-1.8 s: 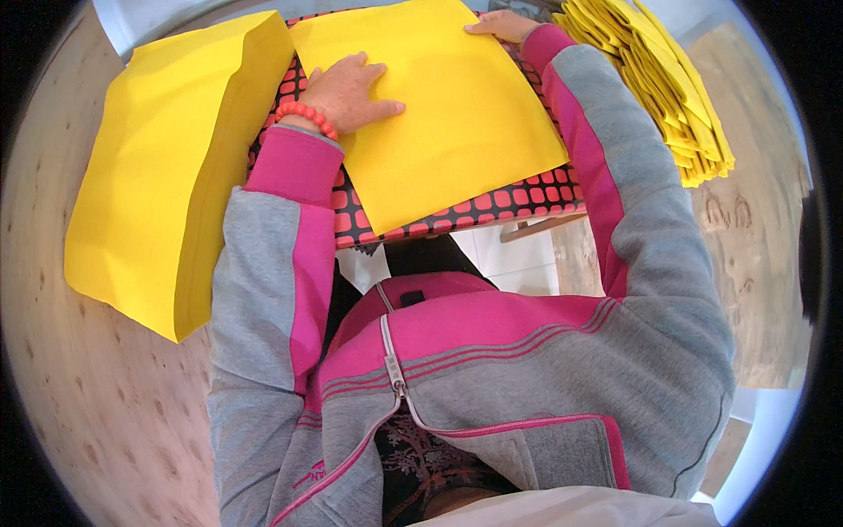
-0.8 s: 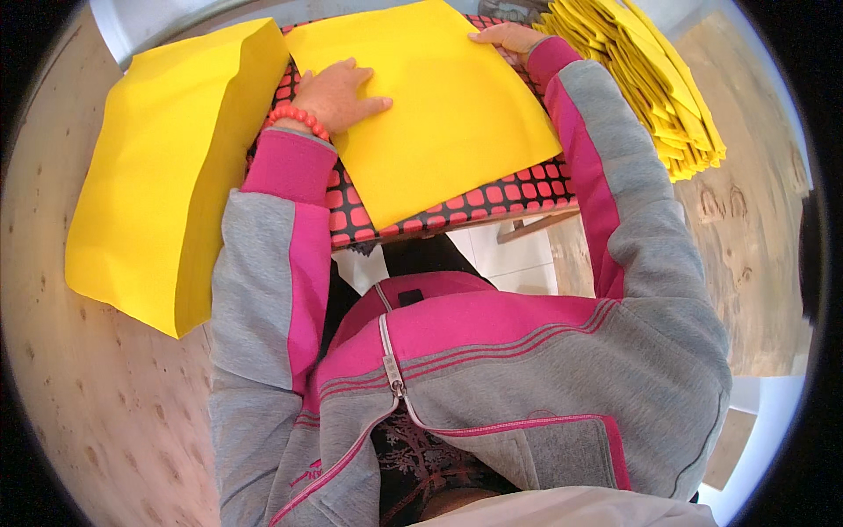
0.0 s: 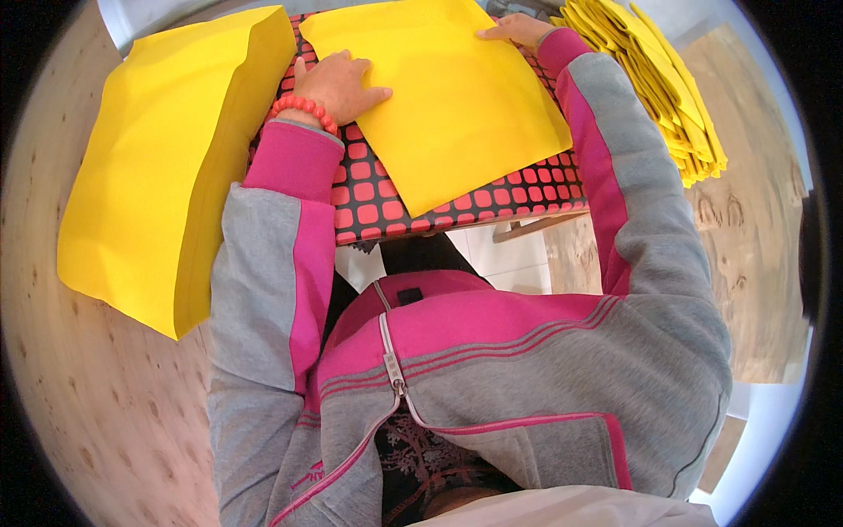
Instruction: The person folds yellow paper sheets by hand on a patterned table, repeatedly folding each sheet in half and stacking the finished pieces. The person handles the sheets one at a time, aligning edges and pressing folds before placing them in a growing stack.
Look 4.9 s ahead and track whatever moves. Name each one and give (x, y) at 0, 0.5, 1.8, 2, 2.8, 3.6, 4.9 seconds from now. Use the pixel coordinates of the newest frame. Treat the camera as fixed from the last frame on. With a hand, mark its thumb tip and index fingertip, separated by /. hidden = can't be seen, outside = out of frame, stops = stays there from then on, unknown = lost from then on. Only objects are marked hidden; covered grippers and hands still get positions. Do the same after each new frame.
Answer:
yellow paper sheets: (437, 92) (434, 94) (454, 123) (464, 130) (451, 124) (444, 116) (430, 121)
left hand: (384, 93)/(360, 66) (378, 92)/(355, 66) (433, 176)/(422, 179) (403, 191)/(403, 186) (326, 197)/(331, 185) (300, 139)/(294, 138) (291, 157)/(285, 119)
right hand: (475, 34)/(481, 41) (469, 37)/(470, 33) (524, 140)/(510, 132) (527, 221)/(507, 223) (561, 168)/(550, 154) (552, 117)/(555, 117) (545, 110)/(547, 94)

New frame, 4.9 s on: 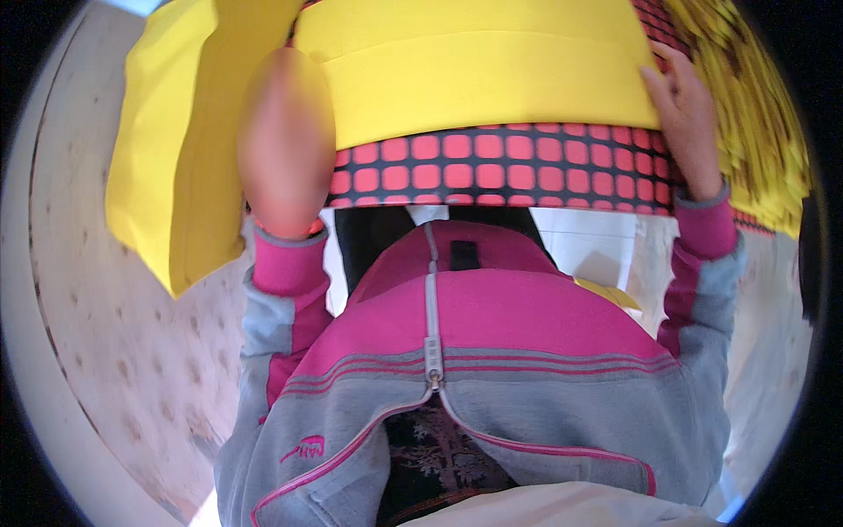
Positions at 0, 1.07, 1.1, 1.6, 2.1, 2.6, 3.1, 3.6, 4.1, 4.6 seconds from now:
yellow paper sheets: (474, 59) (479, 53) (473, 54) (470, 60) (489, 50) (491, 58) (479, 59) (470, 58) (483, 58) (474, 44)
left hand: (303, 106)/(290, 68) (460, 132)/(459, 63) (490, 150)/(491, 74) (492, 178)/(465, 83) (478, 169)/(457, 86) (447, 162)/(409, 81) (552, 195)/(549, 97) (402, 167)/(351, 90) (382, 183)/(346, 114) (429, 110)/(458, 66)
right hand: (645, 67)/(650, 47) (643, 69)/(647, 45) (643, 69)/(647, 46) (653, 65)/(659, 46) (446, 186)/(464, 105) (606, 160)/(657, 121) (581, 135)/(579, 87) (622, 130)/(646, 89) (629, 151)/(654, 109) (579, 124)/(586, 67)

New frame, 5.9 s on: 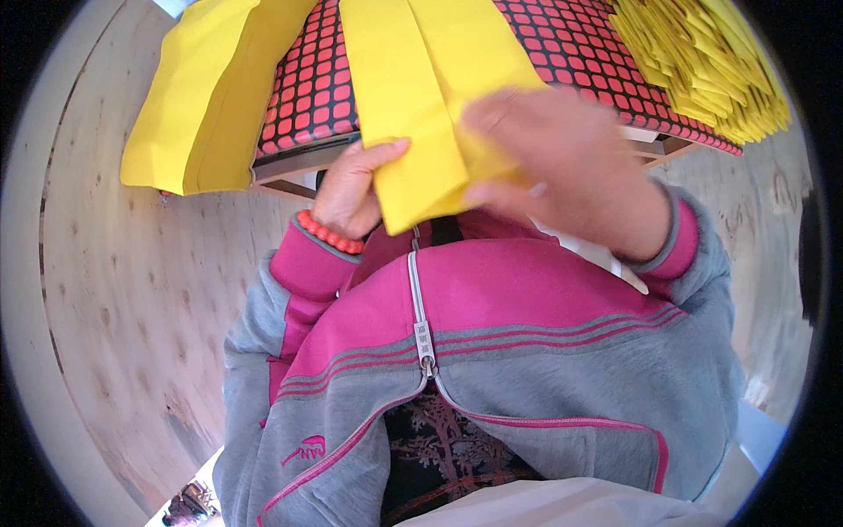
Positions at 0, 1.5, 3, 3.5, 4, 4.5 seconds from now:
yellow paper sheets: (435, 79) (437, 56) (460, 50) (441, 40) (434, 42) (423, 47)
left hand: (403, 139)/(424, 132) (384, 148)/(373, 97) (299, 120)/(306, 109) (294, 91)/(295, 82) (304, 77)/(299, 76) (299, 77)/(292, 68)
right hand: (497, 193)/(485, 126) (489, 84)/(485, 74) (587, 86)/(581, 61) (582, 46)/(574, 38) (565, 30)/(572, 34) (563, 25)/(563, 16)

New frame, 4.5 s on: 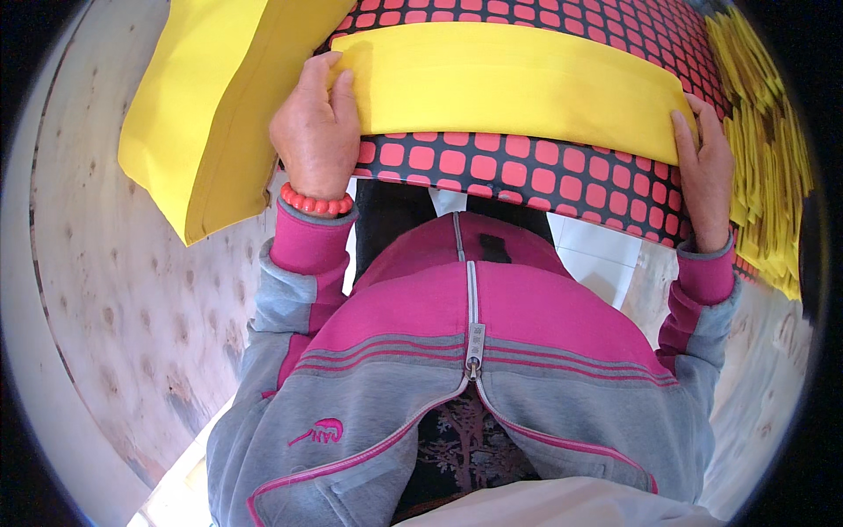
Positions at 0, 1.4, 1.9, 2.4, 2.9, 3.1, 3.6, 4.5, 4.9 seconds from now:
yellow paper sheets: (516, 82) (535, 80) (551, 84) (554, 84) (547, 82) (544, 83) (551, 81) (511, 84) (506, 87)
left hand: (343, 75)/(335, 59) (566, 134)/(562, 66) (561, 125)/(563, 66) (562, 128)/(562, 67) (557, 123)/(559, 64) (558, 125)/(559, 64) (557, 120)/(561, 63) (541, 145)/(536, 90) (402, 156)/(380, 142)
right hand: (680, 113)/(682, 97) (693, 121)/(710, 95) (595, 172)/(615, 146) (622, 168)/(647, 145) (641, 147)/(669, 144) (655, 179)/(677, 172) (568, 164)/(583, 134) (610, 83)/(607, 43) (595, 102)/(607, 44)

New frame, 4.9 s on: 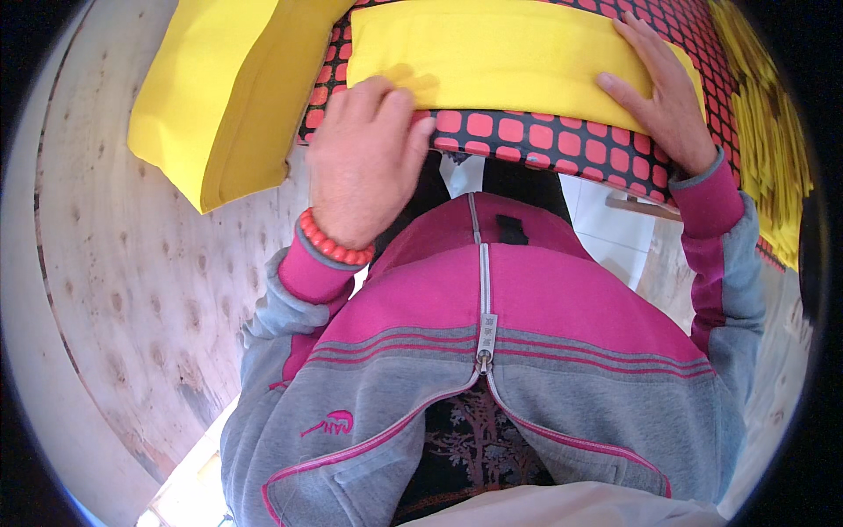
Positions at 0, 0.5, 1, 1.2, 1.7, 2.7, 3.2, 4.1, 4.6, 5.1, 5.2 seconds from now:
yellow paper sheets: (527, 58) (527, 60) (535, 58) (542, 53) (534, 52) (547, 53) (547, 57) (555, 137) (579, 172) (574, 16) (574, 26)
left hand: (427, 122)/(406, 108) (552, 151)/(554, 73) (458, 131)/(430, 75) (631, 78)/(615, 27) (537, 51)/outside (524, 46)/outside (428, 75)/(388, 20) (562, 168)/(585, 153) (583, 214)/(603, 181) outside outside
right hand: (610, 75)/(618, 21) (609, 77)/(617, 20) (609, 73)/(618, 18) (604, 73)/(616, 19) (593, 51)/(605, 36) (607, 26)/outside (678, 68)/(678, 43) (657, 185)/(657, 197) (582, 14)/(538, 26) unknown

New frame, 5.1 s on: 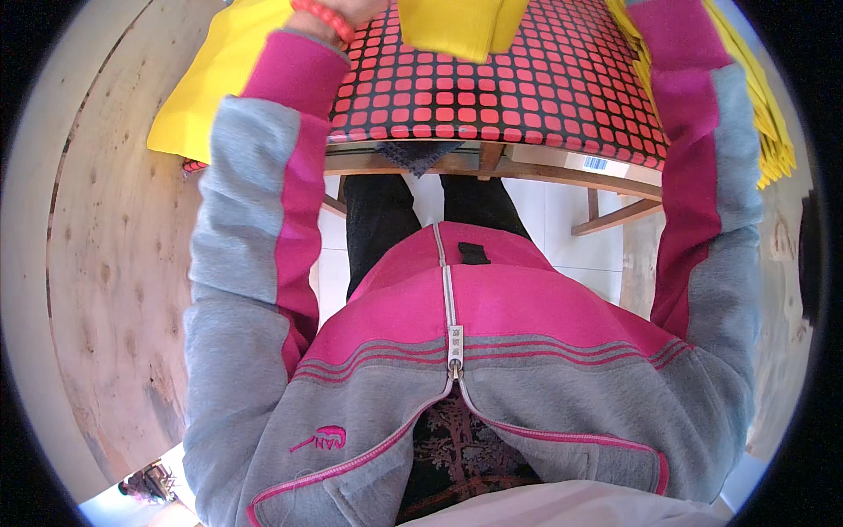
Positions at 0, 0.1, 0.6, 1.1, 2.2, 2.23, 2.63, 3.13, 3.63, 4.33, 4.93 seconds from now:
yellow paper sheets: (461, 16) (468, 26) (463, 25) (453, 47) (455, 44) (455, 44) (453, 53) (455, 73) (461, 94) (454, 28) (452, 33)
left hand: outside outside (444, 23)/(453, 20) (413, 70)/(411, 66) (470, 143)/(472, 88) (466, 143)/(472, 90) (454, 141)/(472, 90) (459, 146)/(478, 79) (449, 137)/(460, 100) (415, 165)/(427, 158) (399, 137)/(438, 143)
right hand: outside outside outside (516, 20)/(502, 29) (433, 13)/(423, 1) (432, 8)/outside outside outside (423, 66)/(402, 40) (475, 147)/(456, 97) (482, 121)/(467, 96)

